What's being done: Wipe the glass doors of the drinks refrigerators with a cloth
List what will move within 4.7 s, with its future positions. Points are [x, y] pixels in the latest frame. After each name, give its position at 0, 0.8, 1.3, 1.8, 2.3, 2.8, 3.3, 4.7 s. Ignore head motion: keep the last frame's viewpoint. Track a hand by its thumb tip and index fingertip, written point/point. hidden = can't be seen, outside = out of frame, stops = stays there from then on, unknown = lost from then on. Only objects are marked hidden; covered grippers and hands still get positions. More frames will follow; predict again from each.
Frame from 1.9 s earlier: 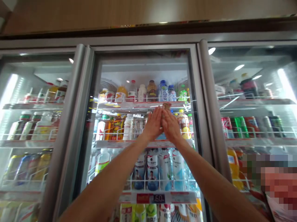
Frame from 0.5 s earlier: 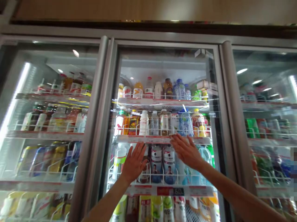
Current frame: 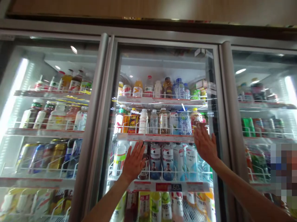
small beige cloth: [200, 128] [183, 135] [169, 145] [174, 138] [162, 142] [166, 130] [140, 120] [172, 144]
left hand: [146, 158]/[146, 146] [142, 162]/[144, 151] [141, 162]/[144, 151] [141, 162]/[144, 151] [134, 155]/[135, 145] [134, 155]/[136, 145] [118, 170]/[123, 158] [143, 169]/[145, 156]
right hand: [197, 145]/[196, 135] [182, 148]/[177, 138] [175, 155]/[166, 148] [177, 150]/[171, 140] [166, 154]/[159, 146] [166, 144]/[161, 135] [144, 126]/[137, 118] [177, 156]/[170, 149]

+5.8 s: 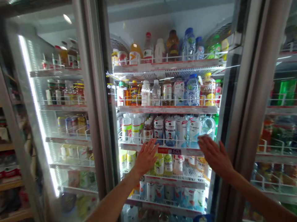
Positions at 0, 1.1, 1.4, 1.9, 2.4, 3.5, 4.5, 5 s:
small beige cloth: [202, 140] [162, 104] [170, 106] [162, 90] [152, 82] [185, 68] [211, 55] [221, 118]
left hand: [155, 153]/[158, 144] [158, 123]/[159, 111] [175, 115]/[174, 106] [161, 104]/[160, 95] [146, 93]/[150, 86] [174, 78]/[181, 70] [206, 72]/[211, 64] [208, 116]/[218, 111]
right hand: [207, 146]/[199, 137] [165, 116]/[162, 103] [172, 120]/[174, 103] [186, 104]/[189, 90] [189, 101]/[190, 88] [208, 94]/[213, 80] [248, 88]/[262, 68] [238, 96]/[245, 80]

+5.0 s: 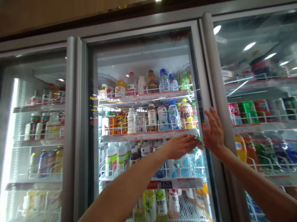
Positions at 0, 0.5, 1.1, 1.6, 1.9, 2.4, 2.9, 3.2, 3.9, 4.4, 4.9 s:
small beige cloth: [199, 143] [164, 131] [132, 142] [119, 165] [122, 164] [125, 183] [130, 176] [135, 164] [147, 156] [190, 157] [156, 165]
left hand: [187, 142]/[195, 136] [163, 149]/[168, 143] [125, 153]/[132, 149] [108, 173]/[116, 167] [110, 178]/[118, 171] [114, 190]/[123, 185] [119, 186]/[127, 179] [127, 181]/[135, 174] [148, 175]/[146, 158] [131, 176]/[126, 160] [130, 176]/[125, 162]
right hand: [205, 124]/[205, 110] [179, 140]/[176, 128] [159, 150]/[153, 139] [147, 164]/[141, 153] [148, 175]/[142, 163] [148, 185]/[142, 172] [150, 187]/[143, 174] [158, 183]/[152, 169] [146, 173]/[144, 160] [176, 167]/[181, 157] [161, 179]/[158, 168]

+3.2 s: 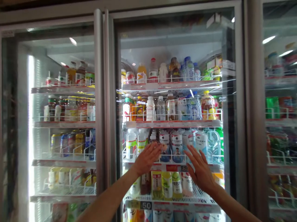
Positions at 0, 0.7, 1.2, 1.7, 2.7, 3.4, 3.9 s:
small beige cloth: [162, 148] [176, 141] [221, 144] [183, 150] [218, 155] [219, 142] [231, 134]
left hand: [156, 162]/[163, 156] [176, 158]/[175, 143] [158, 158]/[154, 144] [158, 158]/[155, 145] [157, 158]/[154, 148] [156, 158]/[155, 148] [155, 157]/[154, 146]
right hand: [188, 165]/[185, 152] [176, 156]/[176, 143] [204, 152]/[212, 143] [188, 162]/[187, 152] [210, 164]/[215, 154] [215, 151]/[220, 140] [215, 144]/[221, 133]

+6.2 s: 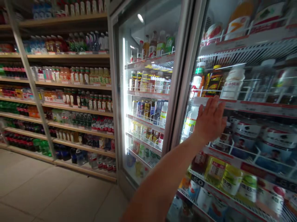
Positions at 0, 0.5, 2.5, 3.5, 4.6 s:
small beige cloth: [282, 101] outside outside [231, 88] outside
left hand: [228, 117]/[224, 102] [253, 106]/[242, 87] [229, 77]/[221, 63] [204, 107]/[204, 91] [263, 179]/[272, 165]

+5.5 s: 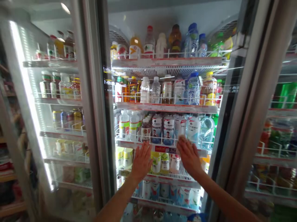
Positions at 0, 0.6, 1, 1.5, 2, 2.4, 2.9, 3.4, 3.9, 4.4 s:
small beige cloth: [181, 141] [162, 126] [141, 138] [130, 127] [126, 138] [181, 134] [182, 133] [204, 136] [205, 131] [150, 127]
left hand: [150, 157]/[151, 145] [132, 148]/[128, 137] [124, 149]/[119, 138] [120, 149]/[116, 138] [119, 145]/[114, 134] [131, 143]/[125, 131] [148, 144]/[143, 133] [148, 144]/[143, 133] [146, 136]/[141, 124] [134, 135]/[127, 123]
right hand: [182, 153]/[175, 144] [159, 143]/[156, 134] [144, 144]/[139, 136] [130, 140]/[125, 132] [129, 144]/[123, 137] [172, 142]/[173, 131] [183, 143]/[185, 133] [196, 143]/[202, 134] [193, 137]/[200, 128] [153, 135]/[150, 125]

